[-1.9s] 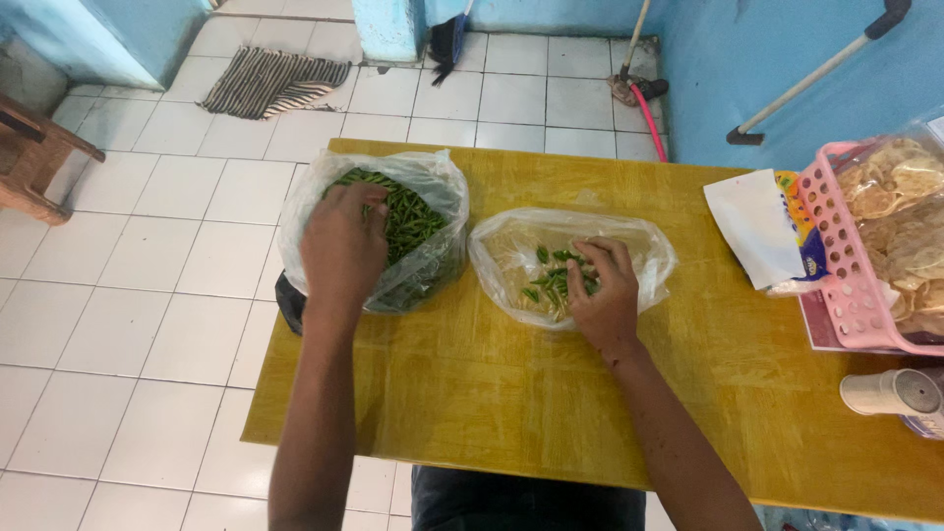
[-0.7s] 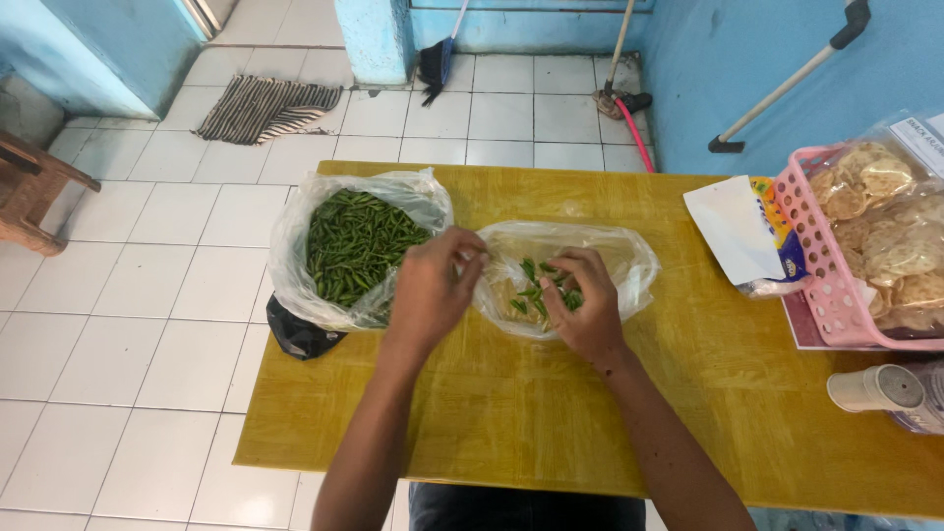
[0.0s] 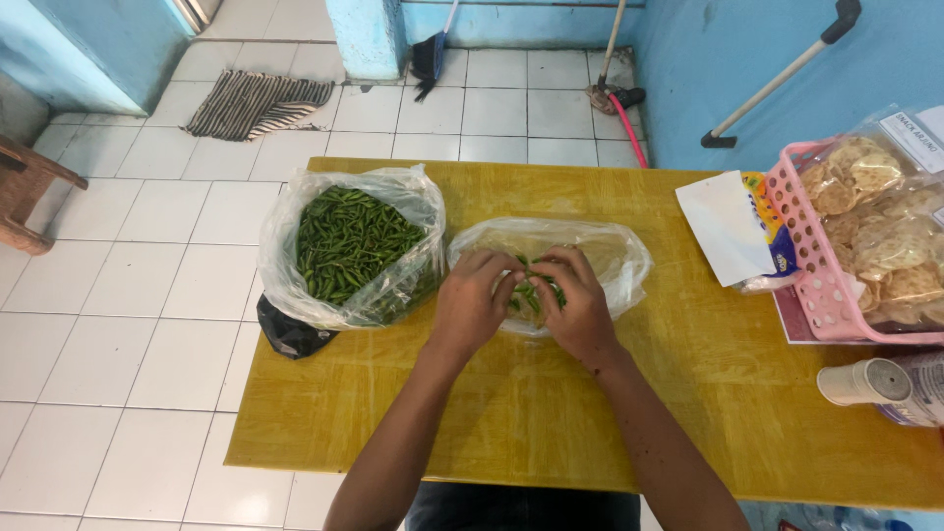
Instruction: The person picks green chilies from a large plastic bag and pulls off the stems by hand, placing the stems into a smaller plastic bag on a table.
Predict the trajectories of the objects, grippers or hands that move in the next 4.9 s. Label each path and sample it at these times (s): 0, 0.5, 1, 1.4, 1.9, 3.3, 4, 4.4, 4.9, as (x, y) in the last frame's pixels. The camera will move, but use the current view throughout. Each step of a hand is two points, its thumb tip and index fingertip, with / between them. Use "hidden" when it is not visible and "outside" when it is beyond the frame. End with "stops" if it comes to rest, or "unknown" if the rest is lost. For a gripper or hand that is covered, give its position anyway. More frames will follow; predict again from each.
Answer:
left hand: (518, 277)/(519, 267) (517, 282)/(518, 272) (523, 274)/(522, 267) (450, 251)/(453, 244) (340, 208)/(342, 205) (508, 270)/(512, 260) (522, 283)/(522, 278) (511, 285)/(513, 280) (509, 276)/(520, 288)

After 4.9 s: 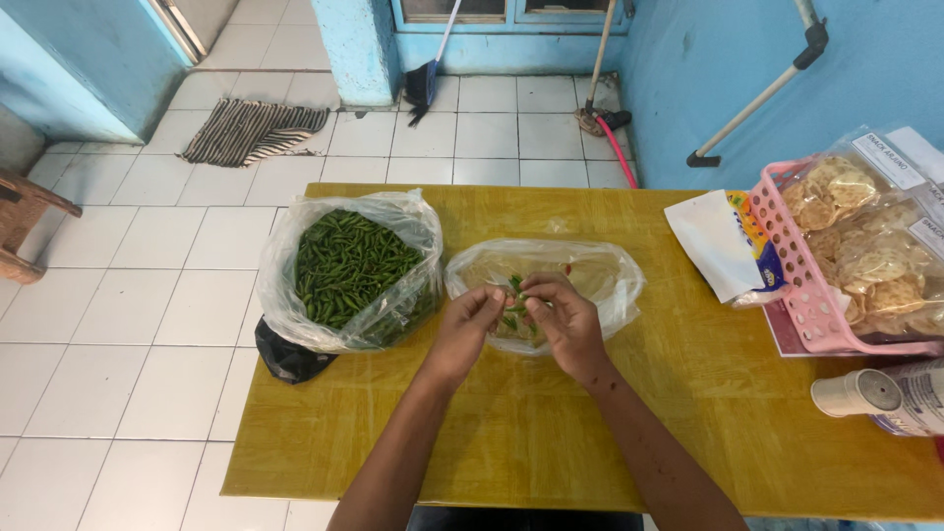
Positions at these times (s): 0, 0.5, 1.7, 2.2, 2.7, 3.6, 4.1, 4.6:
small bunch of green chilies: hidden hidden hidden (485, 285) (514, 304) (516, 303) (515, 304) (518, 297)
left hand: (501, 295)/(512, 306) (443, 273)/(439, 267) (326, 218)/(318, 220) (483, 279)/(485, 275) (510, 300)/(504, 298) (508, 307)/(505, 299) (505, 308)/(505, 305) (497, 298)/(491, 298)
right hand: (532, 303)/(525, 297) (535, 293)/(535, 285) (539, 290)/(537, 283) (532, 295)/(532, 285) (516, 320)/(513, 299) (522, 313)/(523, 297) (524, 313)/(524, 299) (529, 304)/(532, 294)

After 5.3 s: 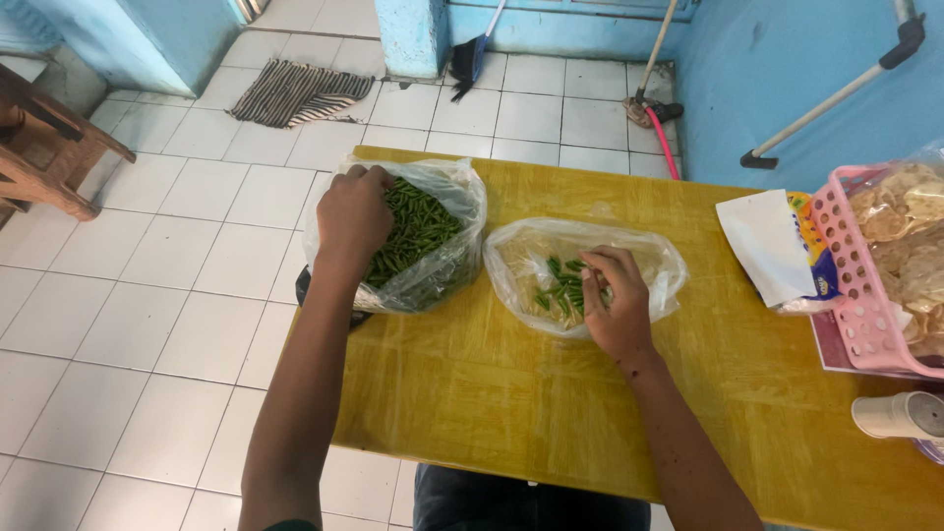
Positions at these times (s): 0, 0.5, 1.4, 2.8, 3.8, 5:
small bunch of green chilies: hidden hidden (537, 263) (560, 278) (558, 277) hidden
left hand: (377, 192)/(385, 186) (393, 190)/(388, 181) (536, 255)/(537, 253) (551, 283)/(551, 275) (538, 267)/(544, 285) (406, 199)/(405, 195)
right hand: (584, 271)/(579, 255) (581, 273)/(576, 266) (566, 286)/(568, 267) (564, 291)/(567, 275) (575, 281)/(573, 270) (584, 273)/(581, 262)

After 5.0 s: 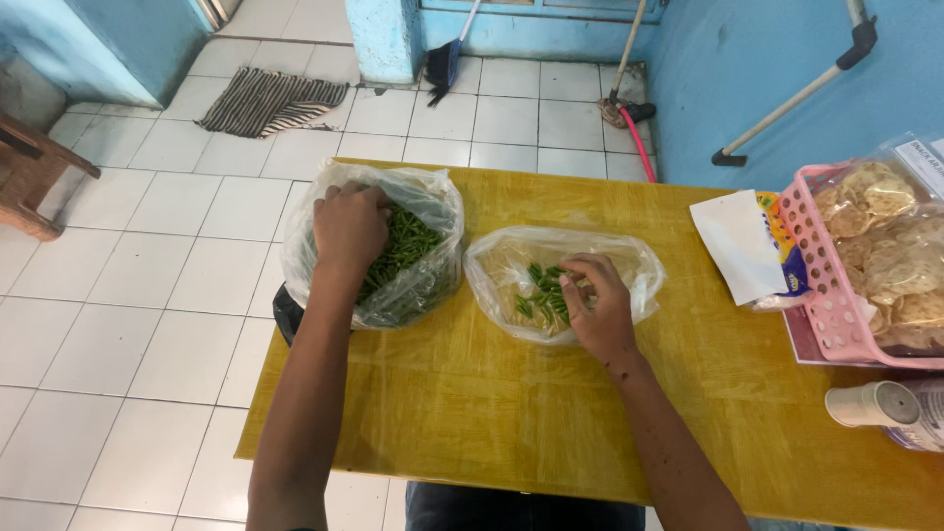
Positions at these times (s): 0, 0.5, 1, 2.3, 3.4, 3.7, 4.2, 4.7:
small bunch of green chilies: hidden hidden (496, 242) (545, 277) hidden hidden hidden hidden
left hand: (384, 210)/(383, 206) (383, 216)/(375, 212) (492, 249)/(493, 244) (534, 285)/(538, 274) (436, 239)/(439, 229) (374, 223)/(373, 210) (406, 218)/(391, 214) (441, 217)/(433, 214)

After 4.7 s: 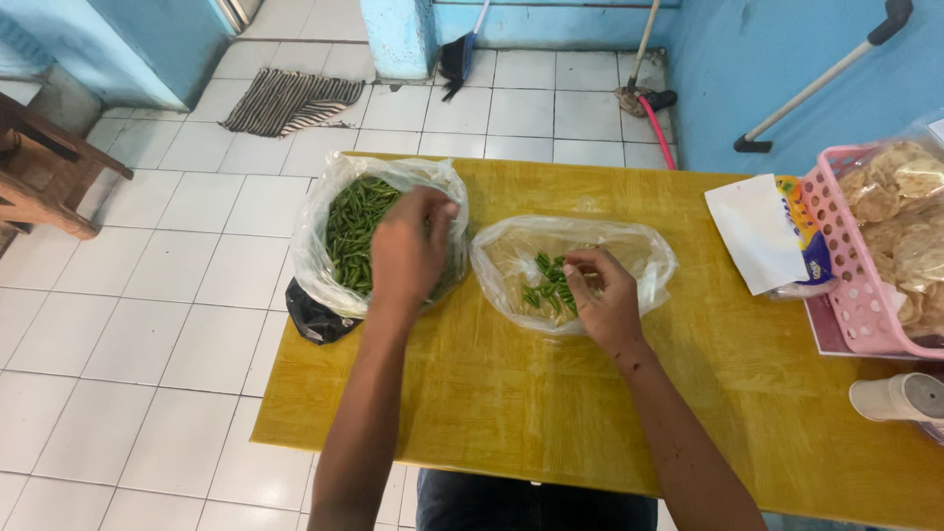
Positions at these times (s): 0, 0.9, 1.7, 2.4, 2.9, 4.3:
small bunch of green chilies: (447, 207) (554, 268) (552, 266) (550, 267) (548, 269) hidden
left hand: (448, 206)/(440, 203) (546, 272)/(544, 264) (544, 272)/(544, 262) (540, 264)/(541, 270) (531, 267)/(534, 258) (397, 208)/(380, 200)

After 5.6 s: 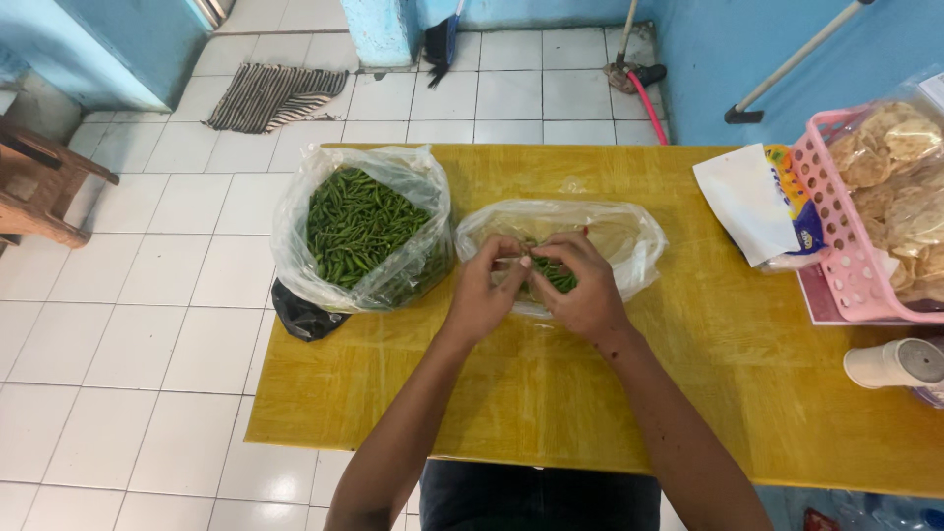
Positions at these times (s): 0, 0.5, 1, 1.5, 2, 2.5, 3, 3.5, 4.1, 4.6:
small bunch of green chilies: hidden hidden hidden hidden hidden hidden hidden (384, 198) (526, 254) (529, 261)
left hand: (522, 258)/(516, 251) (524, 258)/(523, 257) (520, 262)/(517, 256) (518, 260)/(523, 268) (509, 254)/(506, 259) (413, 228)/(407, 219) (379, 197)/(367, 192) (395, 201)/(387, 199) (512, 260)/(515, 252) (519, 267)/(520, 257)
right hand: (533, 276)/(537, 251) (539, 265)/(538, 251) (534, 271)/(537, 256) (532, 270)/(535, 257) (544, 259)/(545, 244) (541, 263)/(546, 239) (539, 259)/(541, 248) (539, 262)/(538, 252) (534, 273)/(533, 244) (534, 270)/(537, 255)

